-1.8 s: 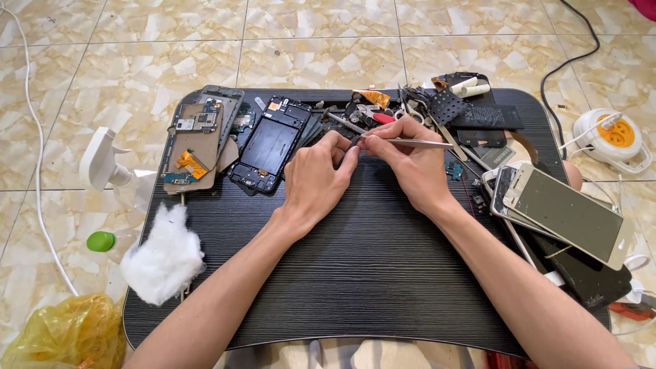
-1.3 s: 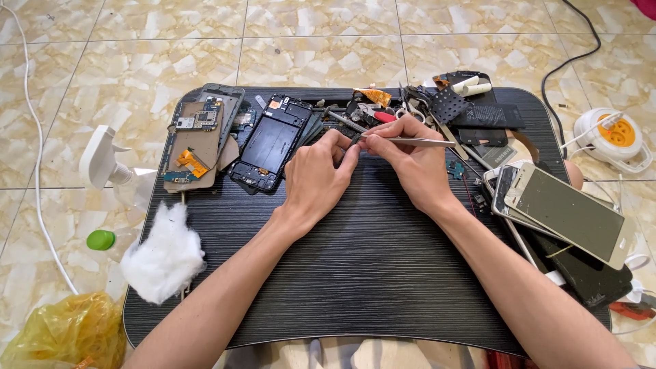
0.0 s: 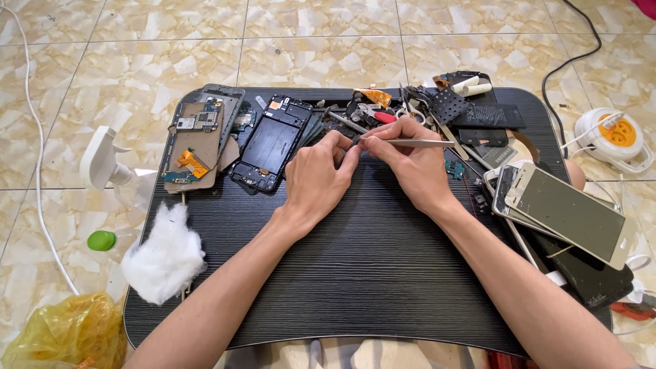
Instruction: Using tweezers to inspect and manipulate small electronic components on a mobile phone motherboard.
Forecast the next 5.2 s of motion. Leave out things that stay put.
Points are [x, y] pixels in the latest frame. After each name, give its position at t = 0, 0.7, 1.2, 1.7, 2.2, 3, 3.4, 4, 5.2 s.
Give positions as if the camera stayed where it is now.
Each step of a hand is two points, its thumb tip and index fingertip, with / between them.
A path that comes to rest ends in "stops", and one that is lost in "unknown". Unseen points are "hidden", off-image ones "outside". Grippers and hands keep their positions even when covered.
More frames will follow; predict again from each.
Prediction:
right hand: [366, 139]/[374, 141] [366, 139]/[374, 140] [367, 137]/[375, 139] [367, 135]/[375, 138] [368, 137]/[374, 139] [368, 137]/[374, 139] [367, 138]/[375, 140] [373, 131]/[373, 126] [367, 133]/[368, 143]

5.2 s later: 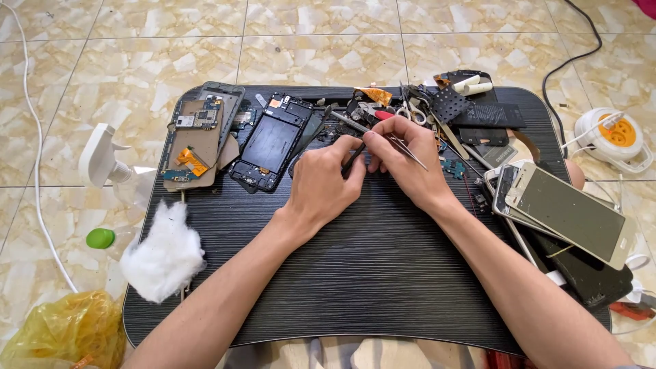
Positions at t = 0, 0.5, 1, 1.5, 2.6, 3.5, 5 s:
silver metal tweezers: [407, 151] [406, 151] [421, 150] [403, 142] [389, 125] [386, 113] [346, 106]
thin black phone body: [351, 160] [351, 161] [347, 151] [340, 150] [329, 141] [381, 174] [313, 131]
left hand: [357, 157]/[362, 147] [359, 157]/[362, 150] [356, 148]/[354, 142] [350, 141]/[347, 139] [344, 131]/[340, 133] [384, 177]/[396, 165] [340, 119]/[327, 126]
right hand: [368, 132]/[369, 142] [362, 134]/[367, 144] [386, 120]/[376, 123] [376, 152]/[365, 117] [430, 98]/[420, 102] [403, 114]/[403, 104] [395, 116]/[371, 115]

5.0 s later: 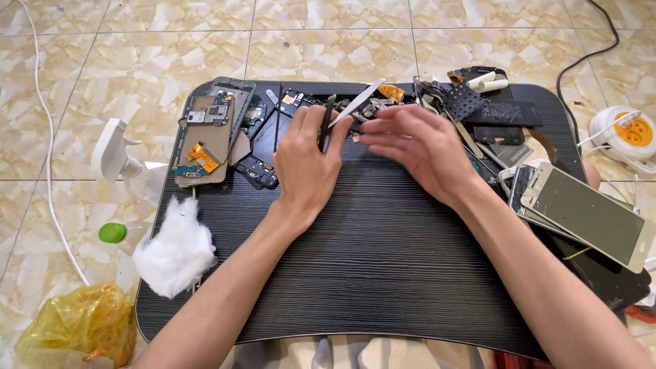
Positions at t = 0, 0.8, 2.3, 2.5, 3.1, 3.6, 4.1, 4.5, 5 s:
silver metal tweezers: [356, 103] [358, 104] [364, 135] [379, 135] stops
thin black phone body: [322, 128] [323, 132] [344, 140] [344, 147] [351, 153] stops
left hand: [350, 116]/[336, 123] [353, 119]/[340, 125] [374, 139]/[358, 128] [356, 137]/[352, 133] [366, 143]/[360, 144] stops
right hand: [406, 113]/[380, 111] [386, 135]/[358, 123] [378, 143]/[367, 127] [392, 131]/[384, 120] [389, 131]/[378, 120] [385, 137]/[379, 130] stops

